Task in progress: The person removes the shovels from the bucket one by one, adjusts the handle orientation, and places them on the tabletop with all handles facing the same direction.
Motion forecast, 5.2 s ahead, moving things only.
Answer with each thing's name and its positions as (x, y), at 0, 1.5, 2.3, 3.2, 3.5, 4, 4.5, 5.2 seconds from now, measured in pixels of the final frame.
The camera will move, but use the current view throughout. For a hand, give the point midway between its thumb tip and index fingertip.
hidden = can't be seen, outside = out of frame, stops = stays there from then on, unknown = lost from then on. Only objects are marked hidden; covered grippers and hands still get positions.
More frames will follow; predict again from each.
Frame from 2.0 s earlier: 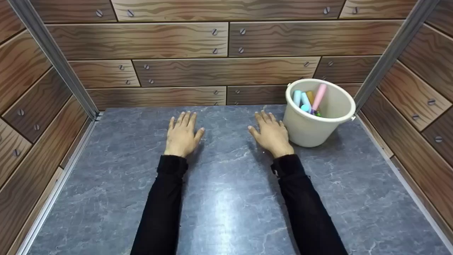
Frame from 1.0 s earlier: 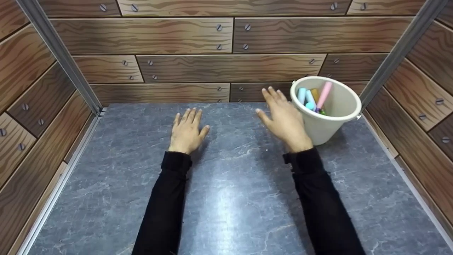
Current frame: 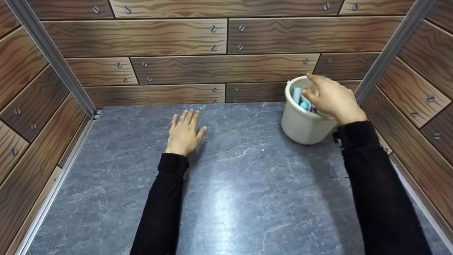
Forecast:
light blue toy shovel: (304, 106) (310, 101) (312, 99) (314, 90) (314, 87) (318, 83) (322, 80) (317, 77)
left hand: (209, 123) (222, 125) (250, 134) stops
right hand: (307, 87) (310, 109) (315, 101) (322, 89) (324, 85) (329, 80) stops

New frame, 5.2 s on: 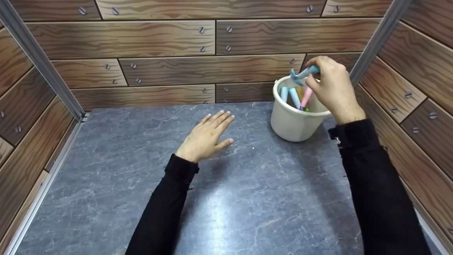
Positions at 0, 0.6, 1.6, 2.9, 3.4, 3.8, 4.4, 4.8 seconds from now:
light blue toy shovel: (302, 75) (288, 74) (270, 87) (248, 114) (249, 119) stops
right hand: (314, 76) (299, 79) (279, 93) (259, 121) (260, 127) (260, 131) (258, 135) (259, 136)

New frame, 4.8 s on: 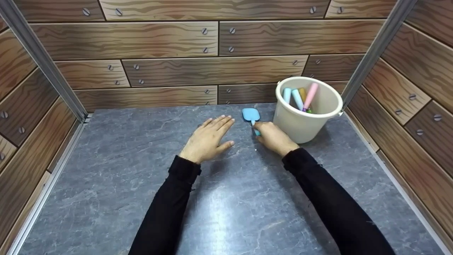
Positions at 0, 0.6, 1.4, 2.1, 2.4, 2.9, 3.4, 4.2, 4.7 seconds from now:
left hand: (240, 135) (240, 135) (243, 132) (252, 135) (259, 139) (266, 144) (271, 149) (270, 150) unknown
right hand: (261, 138) (259, 139) (258, 120) (277, 101) (289, 99) (302, 95) (309, 102) (313, 111) (314, 112)

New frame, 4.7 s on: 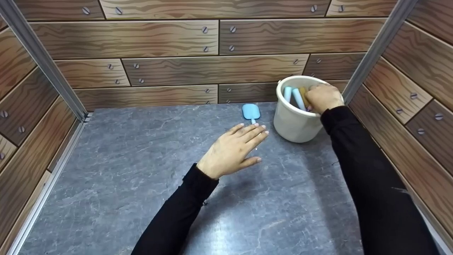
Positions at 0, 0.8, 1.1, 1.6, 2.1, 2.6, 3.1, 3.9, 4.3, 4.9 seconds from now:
purple toy shovel with pink handle: (309, 108) (313, 107) (316, 107) (316, 106) (315, 104) (315, 100) (319, 92) (308, 78) (294, 81) (278, 89)
right hand: (315, 111) (322, 108) (323, 111) (324, 109) (322, 100) (323, 90) (329, 80) (322, 69) (309, 74) (291, 86)

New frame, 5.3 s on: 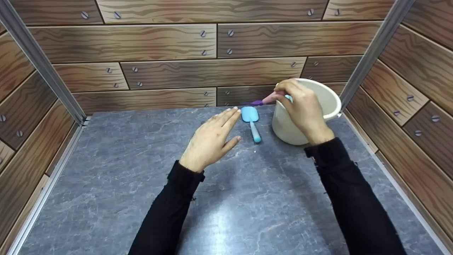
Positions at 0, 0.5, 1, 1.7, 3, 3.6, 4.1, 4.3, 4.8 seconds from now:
purple toy shovel with pink handle: (264, 101) (254, 110) (246, 118) (245, 122) (243, 122) (234, 120) (230, 120) stops
left hand: (247, 128) (247, 127) (247, 127) (250, 128) (248, 127) (241, 126) (237, 125) (237, 125) (241, 125)
right hand: (280, 99) (270, 108) (262, 115) (260, 120) (256, 125) (254, 130) (258, 131) (257, 131) (256, 133)

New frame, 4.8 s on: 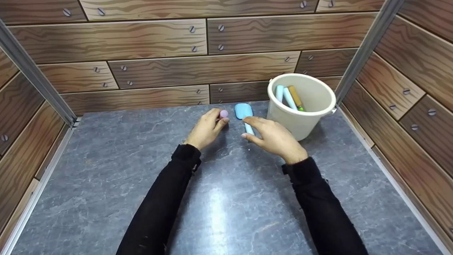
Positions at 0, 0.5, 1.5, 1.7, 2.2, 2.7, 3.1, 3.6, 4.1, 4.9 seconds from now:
left hand: (234, 122) (237, 126) (234, 137) (234, 139) (234, 139) (235, 133) (237, 128) (242, 130) (248, 134) (254, 142)
right hand: (249, 131) (248, 132) (250, 132) (250, 131) (252, 129) (257, 122) (261, 116) (272, 107) (282, 97) (286, 99)

